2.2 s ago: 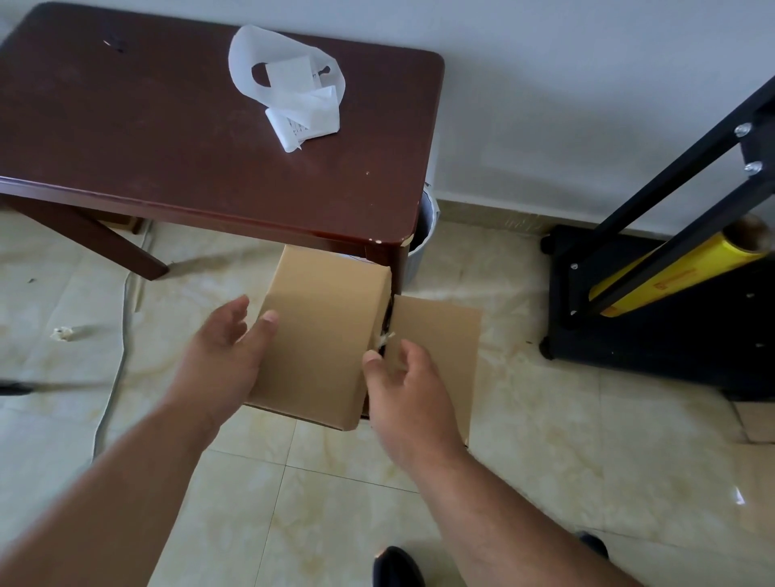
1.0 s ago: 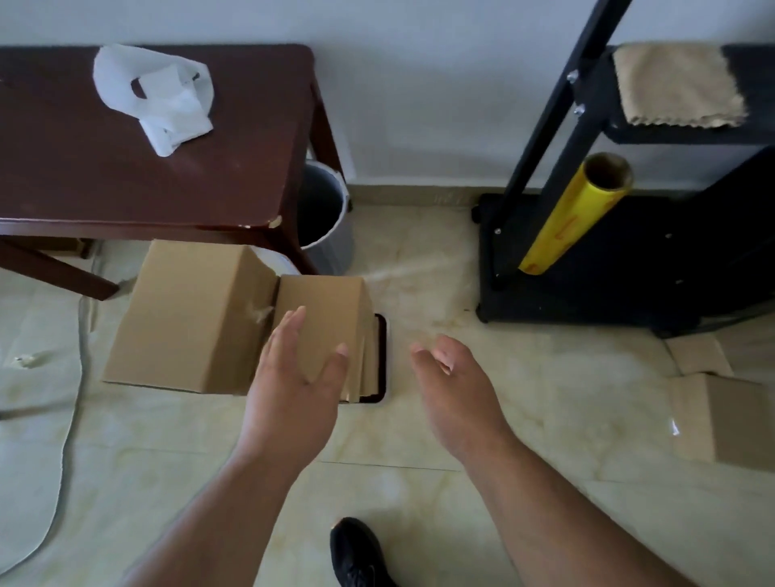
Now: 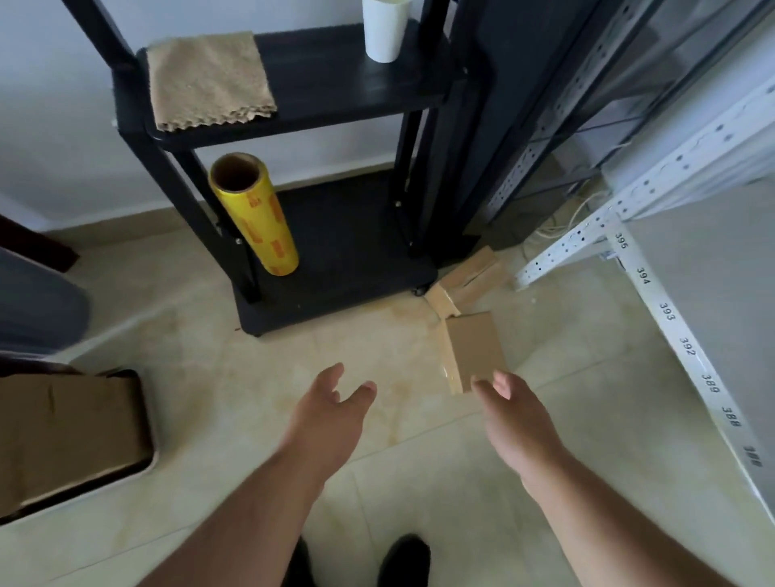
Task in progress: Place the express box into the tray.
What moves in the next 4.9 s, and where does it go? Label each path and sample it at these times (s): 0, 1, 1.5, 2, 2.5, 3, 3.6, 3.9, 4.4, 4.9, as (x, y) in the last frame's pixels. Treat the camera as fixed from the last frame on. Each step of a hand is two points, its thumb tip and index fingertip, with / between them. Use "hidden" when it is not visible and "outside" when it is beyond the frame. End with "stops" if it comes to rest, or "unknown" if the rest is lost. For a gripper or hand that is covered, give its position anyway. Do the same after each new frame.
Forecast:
plain brown cardboard box: (472, 351) (468, 357) (455, 362) (358, 354) (218, 376) (6, 406) outside outside outside outside
left hand: (367, 375)/(338, 356) (467, 357)/(446, 355) (451, 370)/(450, 371) (325, 375)/(321, 364) (117, 425)/(106, 407) outside outside outside outside outside
right hand: (476, 374)/(492, 367) (503, 346)/(513, 346) (487, 351)/(486, 362) (381, 340)/(383, 350) (210, 369)/(219, 385) outside outside outside outside outside

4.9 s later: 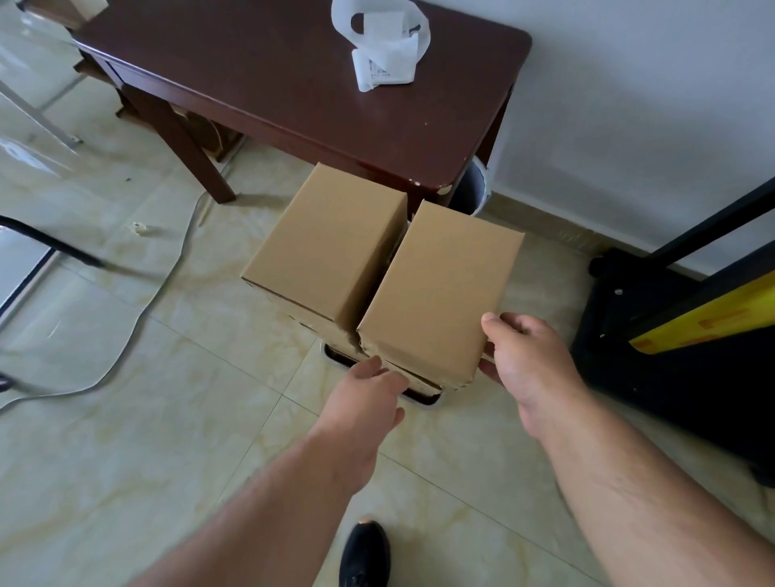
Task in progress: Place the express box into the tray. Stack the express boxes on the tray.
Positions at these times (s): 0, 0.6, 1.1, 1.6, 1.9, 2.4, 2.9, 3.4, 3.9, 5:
plain brown cardboard box: (441, 294) (444, 290) (443, 294) (420, 291) stops
left hand: (404, 386)/(382, 363) (400, 379)/(380, 353) (428, 384)/(406, 365) (529, 456)/(508, 437) (666, 449)/(590, 406) outside outside outside outside/(766, 486) outside
right hand: (484, 311)/(485, 313) (471, 318)/(476, 319) (482, 310)/(490, 316) (555, 356)/(556, 355) (653, 426)/(637, 419) outside outside outside outside outside

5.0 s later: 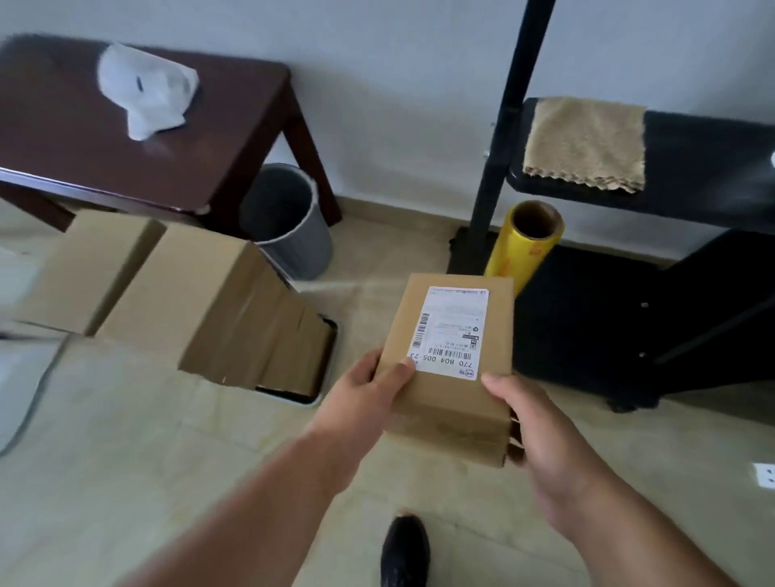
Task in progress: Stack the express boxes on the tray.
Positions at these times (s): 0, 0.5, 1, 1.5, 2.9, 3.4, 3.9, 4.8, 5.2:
cardboard box with white shipping label: (448, 361) (326, 327) (161, 275) (130, 230) (124, 253) (114, 252) stops
left hand: (412, 362)/(413, 353) (212, 364)/(223, 328) outside outside outside/(19, 247) outside/(16, 238) outside outside outside/(37, 303)
right hand: (486, 376)/(469, 372) (334, 341)/(296, 358) (56, 293)/(55, 311) (1, 214)/(77, 235) (34, 245)/(103, 262) (48, 246)/(71, 267) (78, 293)/(136, 303) (113, 432)/(123, 437) (206, 352)/(233, 354)

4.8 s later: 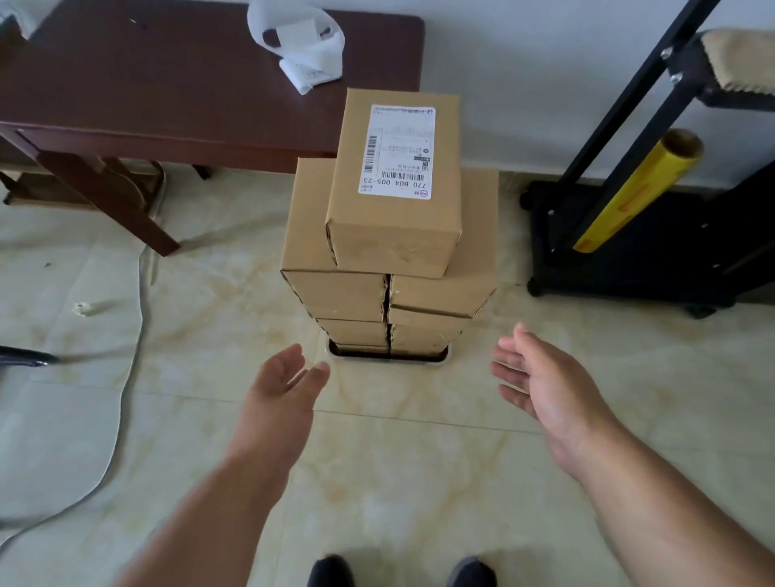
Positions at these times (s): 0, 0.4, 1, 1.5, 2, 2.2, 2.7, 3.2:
left hand: (322, 362)/(303, 342) (255, 254)/(261, 261) (300, 254)/(323, 240) (270, 235)/(315, 232) (274, 231)/(319, 223) (269, 235)/(319, 223) (282, 284)/(315, 273) (300, 287)/(332, 281)
right hand: (518, 326)/(495, 340) (511, 265)/(499, 276) (472, 269)/(451, 273) (516, 245)/(479, 237) (485, 240)/(456, 260) (490, 240)/(459, 258) (494, 285)/(460, 291) (462, 291)/(446, 283)

